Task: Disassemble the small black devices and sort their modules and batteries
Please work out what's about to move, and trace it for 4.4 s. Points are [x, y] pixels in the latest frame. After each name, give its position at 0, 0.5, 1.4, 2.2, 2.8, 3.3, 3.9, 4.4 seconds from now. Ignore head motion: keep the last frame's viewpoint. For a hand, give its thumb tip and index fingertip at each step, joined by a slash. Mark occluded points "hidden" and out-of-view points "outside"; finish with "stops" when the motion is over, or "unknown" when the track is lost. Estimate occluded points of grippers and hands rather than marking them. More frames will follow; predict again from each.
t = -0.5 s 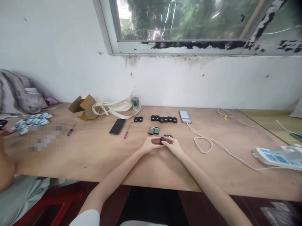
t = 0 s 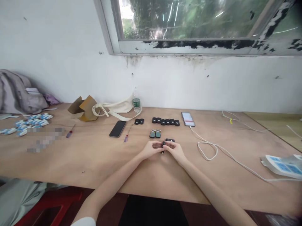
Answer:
black key fob cover: [164, 145] [164, 148] [164, 151] [165, 151] [164, 151] [164, 151] [166, 146] [165, 150]
left hand: [165, 150]/[164, 145] [165, 151]/[164, 147] [166, 154]/[165, 149] [168, 152]/[165, 148] [167, 154]/[165, 150] [168, 153]/[165, 150] [164, 148]/[166, 143] [166, 157]/[164, 141]

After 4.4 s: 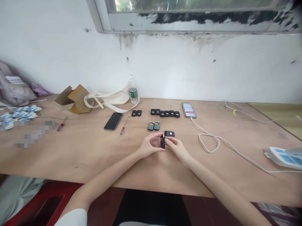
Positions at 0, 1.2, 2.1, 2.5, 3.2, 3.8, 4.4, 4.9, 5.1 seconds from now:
left hand: [165, 150]/[163, 133] [164, 148]/[164, 138] [163, 148]/[164, 138] [164, 150]/[163, 143] [165, 150]/[163, 144] [166, 149]/[164, 143] [165, 147]/[163, 140] [163, 147]/[163, 141] [163, 146]/[163, 143]
right hand: [166, 140]/[162, 137] [163, 144]/[162, 140] [165, 143]/[164, 139] [164, 144]/[163, 139] [164, 144]/[163, 141] [164, 143]/[164, 141] [163, 142]/[163, 139] [162, 148]/[162, 141] [163, 148]/[162, 141]

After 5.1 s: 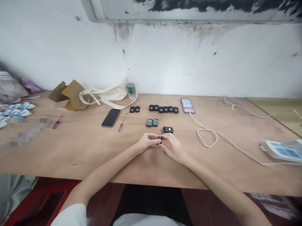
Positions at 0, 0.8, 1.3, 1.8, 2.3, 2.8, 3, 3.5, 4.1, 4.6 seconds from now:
black key fob body with green circuit board: [160, 138] [159, 139] [160, 139] [161, 139] [161, 138] [150, 127] [140, 123] [140, 122] [144, 123] [144, 123]
black key fob cover: [161, 139] [160, 139] [161, 139] [162, 139] [164, 138] [181, 129] [182, 127] [181, 128] [181, 127] [166, 138]
left hand: [161, 142]/[161, 138] [160, 144]/[160, 136] [161, 145]/[161, 136] [163, 144]/[162, 137] [163, 142]/[162, 136] [147, 122]/[153, 124] [137, 115]/[144, 119] [141, 118]/[141, 123] [144, 120]/[144, 122] [166, 144]/[165, 137]
right hand: [161, 143]/[160, 137] [162, 144]/[159, 137] [162, 144]/[161, 137] [162, 145]/[161, 137] [163, 143]/[160, 135] [182, 126]/[181, 120] [185, 122]/[180, 121] [182, 122]/[177, 123] [181, 123]/[179, 121] [169, 131]/[170, 134]

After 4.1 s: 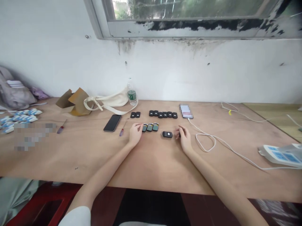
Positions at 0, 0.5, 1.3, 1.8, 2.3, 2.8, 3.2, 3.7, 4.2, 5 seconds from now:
black key fob cover: [180, 131] [165, 143] hidden hidden hidden [133, 115] stops
black key fob body with metal loop: [167, 134] [167, 134] [167, 134] [167, 134] [167, 134] [168, 135] [160, 135] [160, 140] stops
black key fob cover: [168, 134] [168, 134] [168, 134] [168, 134] [168, 134] [169, 135] [161, 135] [161, 140] stops
left hand: [144, 125]/[145, 127] [166, 148]/[164, 141] [143, 117]/[143, 117] [144, 117]/[143, 116] [144, 117]/[143, 117] [142, 120]/[145, 116] [160, 137]/[159, 131] [161, 143]/[161, 136] stops
right hand: [180, 128]/[178, 126] [168, 136]/[169, 138] [170, 135]/[169, 140] [175, 131]/[172, 135] [180, 128]/[177, 131] [167, 138]/[167, 131] [160, 139]/[159, 132] [160, 144]/[160, 138] stops

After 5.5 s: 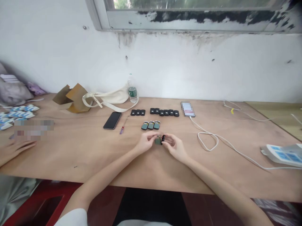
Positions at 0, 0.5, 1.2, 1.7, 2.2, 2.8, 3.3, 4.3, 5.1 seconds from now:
small light blue button pad: hidden [154, 165] [154, 165] [154, 165] [154, 165] [155, 164] [153, 160] [155, 135] [155, 136]
left hand: [160, 138]/[162, 135] [158, 133]/[159, 130] [160, 136]/[161, 134] [159, 137]/[160, 136] [160, 139]/[160, 137] [155, 174]/[159, 165] [156, 167]/[155, 161] [155, 136]/[153, 134] [155, 137]/[154, 135]
right hand: [162, 142]/[162, 137] [163, 135]/[164, 131] [163, 136]/[160, 132] [166, 135]/[163, 131] [169, 134]/[166, 132] [170, 135]/[165, 134] [171, 136]/[166, 134] [174, 130]/[170, 128] [174, 128]/[170, 127]

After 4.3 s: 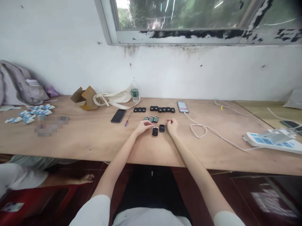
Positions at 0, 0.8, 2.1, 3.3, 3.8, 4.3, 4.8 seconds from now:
left hand: [154, 126]/[153, 125] [154, 126]/[153, 126] [149, 121]/[151, 121] stops

